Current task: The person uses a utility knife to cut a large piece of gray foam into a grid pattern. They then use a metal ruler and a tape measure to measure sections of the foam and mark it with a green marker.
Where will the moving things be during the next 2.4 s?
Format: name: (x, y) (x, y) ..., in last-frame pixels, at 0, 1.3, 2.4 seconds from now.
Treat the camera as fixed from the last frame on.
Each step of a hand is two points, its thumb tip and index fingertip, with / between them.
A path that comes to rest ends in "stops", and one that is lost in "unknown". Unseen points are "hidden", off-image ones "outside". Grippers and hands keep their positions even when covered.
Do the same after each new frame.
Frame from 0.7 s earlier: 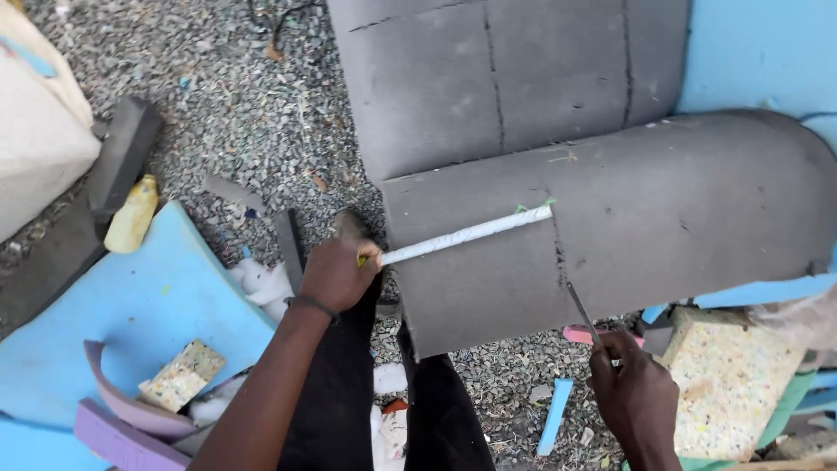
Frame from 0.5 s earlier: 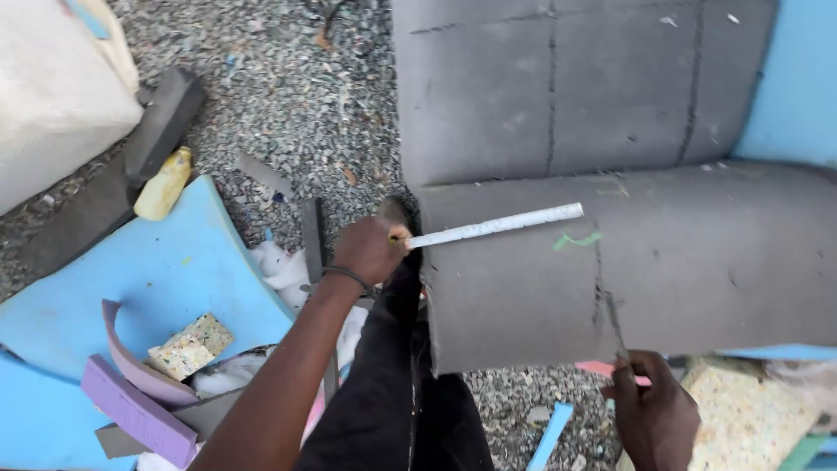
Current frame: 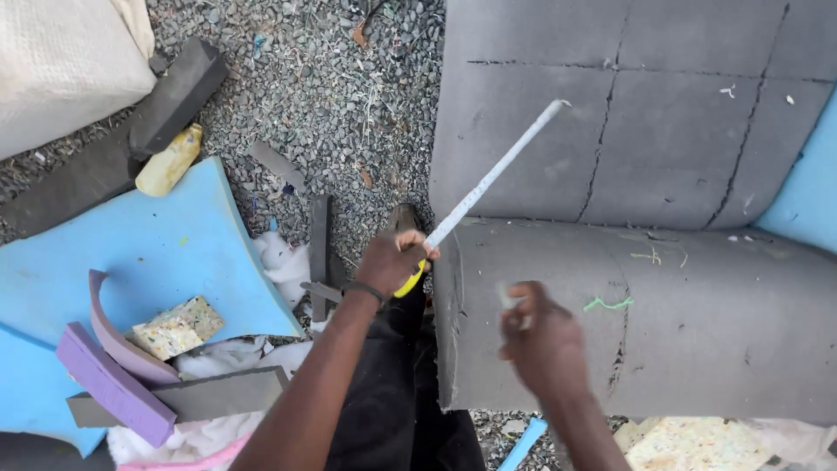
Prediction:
yellow tape measure: (468, 203) (504, 250) (446, 225)
thin metal knife: (507, 304) (447, 332) (432, 331)
left hand: (427, 249)/(435, 256) (445, 277)/(442, 284) (434, 266)/(432, 272)
right hand: (511, 315)/(512, 294) (454, 332)/(444, 291) (442, 283)/(481, 256)

